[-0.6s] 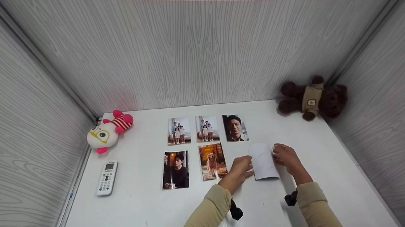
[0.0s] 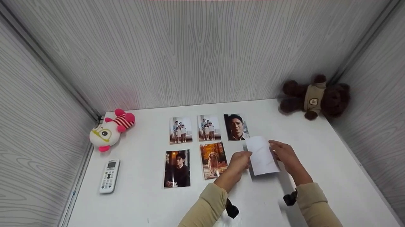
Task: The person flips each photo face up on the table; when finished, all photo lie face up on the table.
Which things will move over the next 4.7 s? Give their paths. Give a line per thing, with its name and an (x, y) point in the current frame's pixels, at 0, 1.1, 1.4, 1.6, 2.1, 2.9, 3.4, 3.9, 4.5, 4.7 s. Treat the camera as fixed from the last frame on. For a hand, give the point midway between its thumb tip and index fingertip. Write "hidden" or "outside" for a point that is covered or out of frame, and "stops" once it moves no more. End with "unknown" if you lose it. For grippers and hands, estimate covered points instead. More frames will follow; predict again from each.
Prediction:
portrait photo of a man in a dark suit: (262, 155) (237, 145) (238, 143) (236, 140) (231, 139) (235, 150) (235, 152) (233, 142) (234, 149) (235, 146)
left hand: (250, 151) (222, 139) (222, 140) (221, 138) (220, 138) (223, 143) (223, 146) (222, 145) (218, 142) (219, 141)
right hand: (267, 139) (245, 132) (244, 133) (242, 134) (239, 136) (238, 134) (241, 131) (247, 131) (240, 134) (242, 133)

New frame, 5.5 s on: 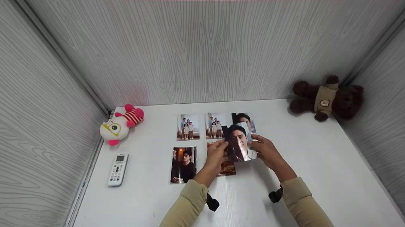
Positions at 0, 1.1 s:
portrait photo of a man in a dark suit: (239, 142) (255, 156)
left hand: (226, 138) (240, 149)
right hand: (246, 135) (261, 148)

